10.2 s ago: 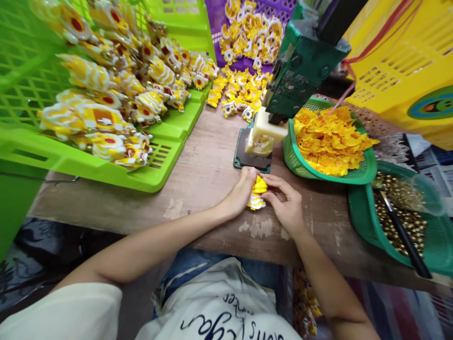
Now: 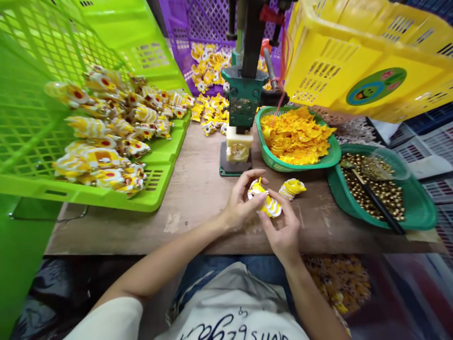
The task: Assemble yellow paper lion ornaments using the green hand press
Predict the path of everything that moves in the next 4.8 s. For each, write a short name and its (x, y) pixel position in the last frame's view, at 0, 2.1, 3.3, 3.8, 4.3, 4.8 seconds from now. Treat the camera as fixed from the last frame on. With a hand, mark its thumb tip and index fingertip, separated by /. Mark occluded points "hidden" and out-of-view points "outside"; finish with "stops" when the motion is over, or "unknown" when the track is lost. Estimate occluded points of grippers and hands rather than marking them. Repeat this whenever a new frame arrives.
yellow and white lion face piece: (256, 188) (261, 191) (261, 200) (262, 203) stops
left hand: (267, 196)/(264, 173) (264, 188)/(264, 184) (269, 194)/(260, 196) (270, 197)/(261, 200) (272, 200)/(261, 201) (274, 204)/(263, 203)
right hand: (261, 211)/(267, 192) (315, 196)/(317, 196) (279, 204)/(280, 201) (273, 208)/(270, 206) (272, 210)/(264, 203) (271, 212)/(263, 210)

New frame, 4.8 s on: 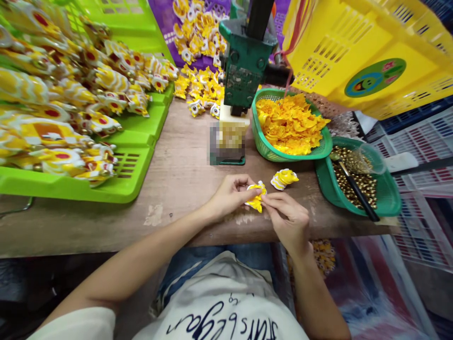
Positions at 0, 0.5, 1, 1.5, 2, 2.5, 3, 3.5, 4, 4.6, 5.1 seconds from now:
yellow and white lion face piece: (256, 196) (258, 199) (258, 197) (255, 185) (240, 169) (237, 171) (242, 178) (246, 181) (237, 172) (236, 171) (240, 176)
yellow and white striped lion body: hidden hidden hidden hidden (257, 191) (258, 192) (252, 194) (249, 197) (243, 185) (239, 186) (242, 193)
yellow lion head back piece: hidden hidden hidden hidden hidden hidden hidden hidden hidden (303, 135) (255, 176)
left hand: (270, 195)/(257, 194) (267, 196)/(260, 195) (265, 193)/(263, 191) (256, 175)/(250, 176) (232, 158)/(242, 161) (232, 159)/(240, 160) (238, 167)/(245, 168) (244, 170)/(250, 172) (232, 158)/(237, 158) (226, 154)/(236, 158) (236, 158)/(245, 165)
right hand: (266, 203)/(257, 200) (263, 203)/(267, 197) (262, 200)/(265, 200) (270, 180)/(266, 180) (255, 197)/(259, 185) (260, 197)/(255, 182) (245, 198)/(249, 178) (242, 200)/(240, 182) (273, 138)/(271, 135) (296, 130)/(299, 132) (253, 187)/(255, 170)

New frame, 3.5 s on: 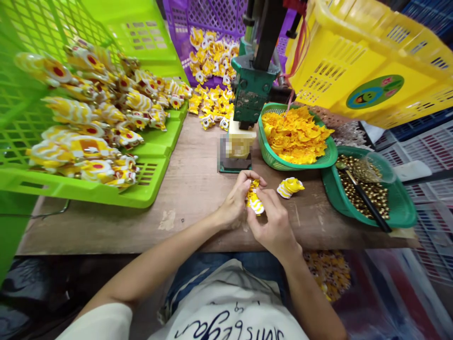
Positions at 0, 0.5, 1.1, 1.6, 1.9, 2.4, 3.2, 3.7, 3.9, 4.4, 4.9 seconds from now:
yellow and white lion face piece: (253, 189) (244, 180) (243, 179) (247, 184) (249, 186) (251, 186) (253, 187) (255, 189) (254, 189) (253, 191) (251, 187)
yellow and white striped lion body: (256, 204) (250, 192) (246, 193) (249, 200) (250, 202) (251, 203) stops
yellow lion head back piece: hidden hidden (307, 146) (261, 184) (263, 189) (253, 186) (255, 186) (257, 188) (256, 188) (256, 189) (251, 184)
left hand: (251, 179)/(257, 180) (240, 167)/(244, 167) (235, 163)/(244, 167) (244, 167)/(252, 174) (249, 169)/(257, 177) (246, 176)/(252, 175) (249, 178)/(255, 176) (251, 181)/(257, 176) (251, 181)/(257, 175) (265, 195)/(263, 172) (257, 183)/(258, 174)
right hand: (250, 207)/(247, 189) (279, 148)/(276, 145) (300, 140)/(303, 143) (260, 195)/(262, 178) (262, 197)/(267, 184) (252, 194)/(257, 184) (257, 195)/(260, 186) (257, 194)/(261, 187) (255, 195)/(259, 189) (260, 196)/(260, 193) (252, 194)/(252, 187)

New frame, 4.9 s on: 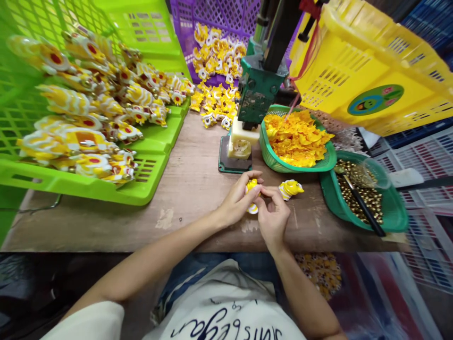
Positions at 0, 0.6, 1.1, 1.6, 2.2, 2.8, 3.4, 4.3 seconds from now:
yellow and white lion ornament: (290, 189) (290, 189) (290, 189) (290, 189) (290, 189) (292, 201) (283, 195) (283, 195)
yellow and white lion face piece: (252, 188) (259, 175) (246, 170) (240, 158) (247, 164) (256, 173) (254, 182) (258, 184)
yellow and white striped lion body: (253, 207) (262, 191) (253, 184) (244, 170) (244, 179) (252, 186) (250, 193) (255, 194)
left hand: (259, 184)/(259, 175) (226, 155)/(230, 152) (213, 139)/(215, 134) (219, 144)/(225, 140) (245, 154)/(252, 162) (254, 163)/(259, 168) (254, 171)/(255, 174) (261, 175)/(258, 176)
right hand: (253, 195)/(253, 187) (273, 181)/(262, 180) (259, 178)/(252, 178) (252, 165)/(247, 163) (265, 178)/(260, 178) (308, 198)/(294, 189) (267, 198)/(260, 184) (159, 176)/(156, 164)

